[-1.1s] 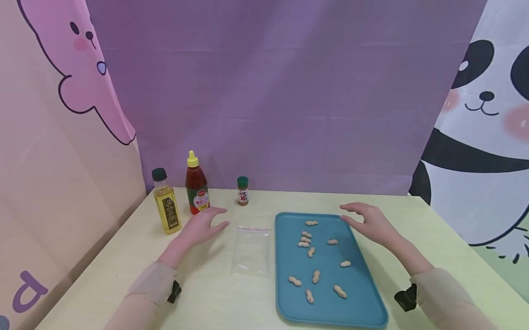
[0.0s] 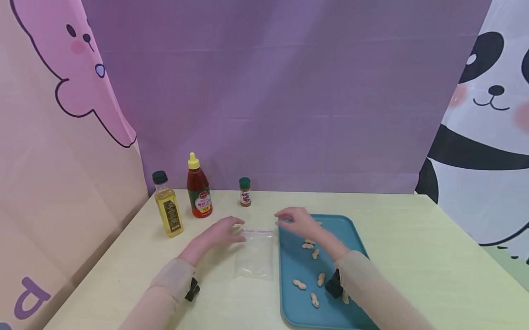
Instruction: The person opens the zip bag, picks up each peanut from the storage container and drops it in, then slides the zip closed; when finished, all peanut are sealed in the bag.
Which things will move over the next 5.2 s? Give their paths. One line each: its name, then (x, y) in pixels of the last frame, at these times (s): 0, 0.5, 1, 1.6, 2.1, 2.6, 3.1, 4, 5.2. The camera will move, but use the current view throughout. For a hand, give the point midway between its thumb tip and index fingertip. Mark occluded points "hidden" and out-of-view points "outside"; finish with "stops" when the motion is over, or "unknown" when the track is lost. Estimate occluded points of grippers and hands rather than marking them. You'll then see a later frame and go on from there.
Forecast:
clear plastic zip bag: (255, 254) (256, 255) (256, 260) (247, 251) (251, 252) (256, 243) (256, 238) (258, 232) (261, 232)
left hand: (256, 228) (257, 235) (255, 235) (258, 215) (266, 219) (268, 219) (267, 217) (261, 222) (266, 227)
right hand: (285, 218) (275, 225) (274, 227) (272, 226) (271, 224) (271, 222) (272, 221) (278, 223) (275, 224)

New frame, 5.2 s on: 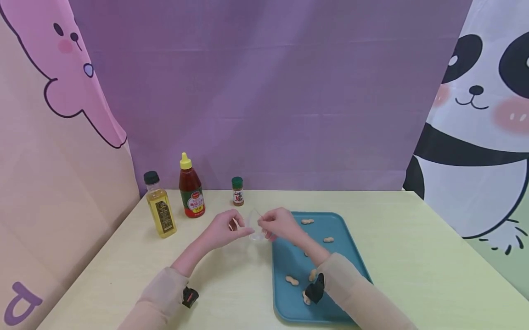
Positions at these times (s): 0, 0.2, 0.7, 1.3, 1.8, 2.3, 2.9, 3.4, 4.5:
clear plastic zip bag: (254, 230) (254, 229) (247, 230) (242, 228) (241, 232) stops
peanut in shell: (329, 239) (329, 239) (329, 239) (329, 239) (329, 239) (329, 239) (330, 241) (327, 230) (265, 221)
right hand: (268, 222) (267, 221) (267, 221) (278, 218) (322, 220) (334, 232) (336, 239) (333, 229) (276, 219)

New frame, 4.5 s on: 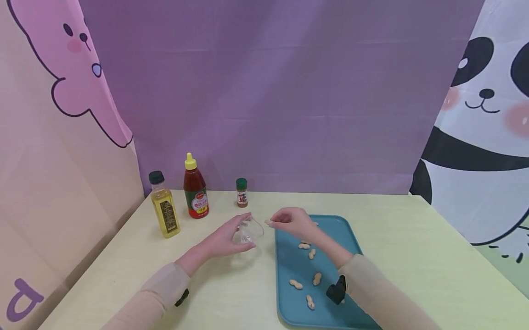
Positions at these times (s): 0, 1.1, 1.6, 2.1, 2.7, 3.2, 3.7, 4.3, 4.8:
peanut in shell: (347, 266) (347, 266) (347, 266) (347, 266) (346, 267) (344, 267) (343, 267) (340, 258) (322, 240)
right hand: (280, 221) (275, 222) (302, 221) (332, 240) (350, 259) (350, 262) (350, 264) (347, 256) (329, 239)

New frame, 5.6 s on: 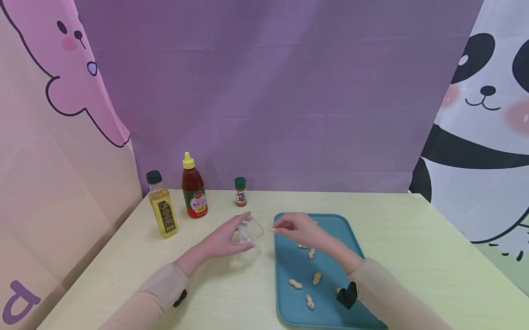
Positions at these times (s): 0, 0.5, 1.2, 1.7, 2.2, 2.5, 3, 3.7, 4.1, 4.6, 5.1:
peanut in shell: (274, 230) (260, 229) hidden hidden hidden hidden hidden hidden hidden hidden hidden
peanut in shell: (339, 292) (339, 292) (339, 292) (339, 292) (339, 292) (339, 292) (340, 297) (337, 288) (335, 280) stops
right hand: (283, 229) (271, 227) (270, 229) (292, 229) (323, 246) (336, 264) (346, 287) (346, 283) (344, 276) (341, 273) (343, 277)

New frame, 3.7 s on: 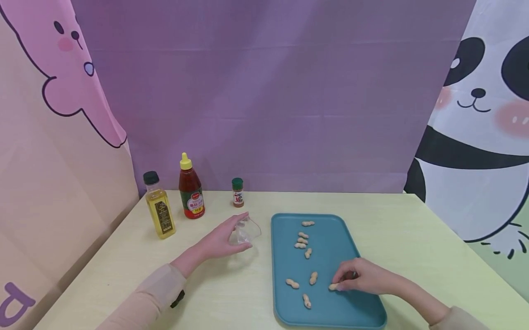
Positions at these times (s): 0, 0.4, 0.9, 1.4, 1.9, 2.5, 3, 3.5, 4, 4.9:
peanut in shell: (334, 287) (331, 279) (332, 280) (331, 282) (322, 257) (297, 245) (275, 233) (256, 231) hidden hidden
right hand: (343, 282) (340, 275) (338, 272) (339, 276) (328, 255) (305, 243) (284, 233) (267, 228) (267, 229) (301, 212)

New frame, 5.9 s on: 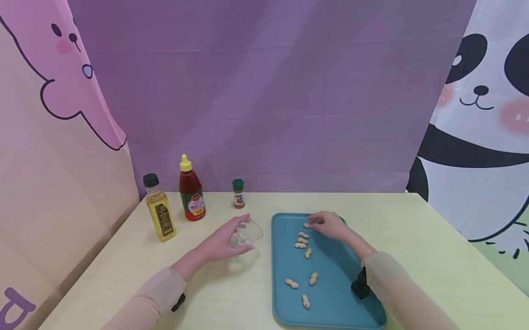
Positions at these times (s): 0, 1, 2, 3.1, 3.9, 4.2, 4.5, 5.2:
peanut in shell: (309, 225) (313, 231) (290, 223) (255, 234) hidden hidden hidden hidden
right hand: (317, 220) (324, 229) (302, 223) (270, 229) (285, 225) (296, 223) (306, 221) (312, 229)

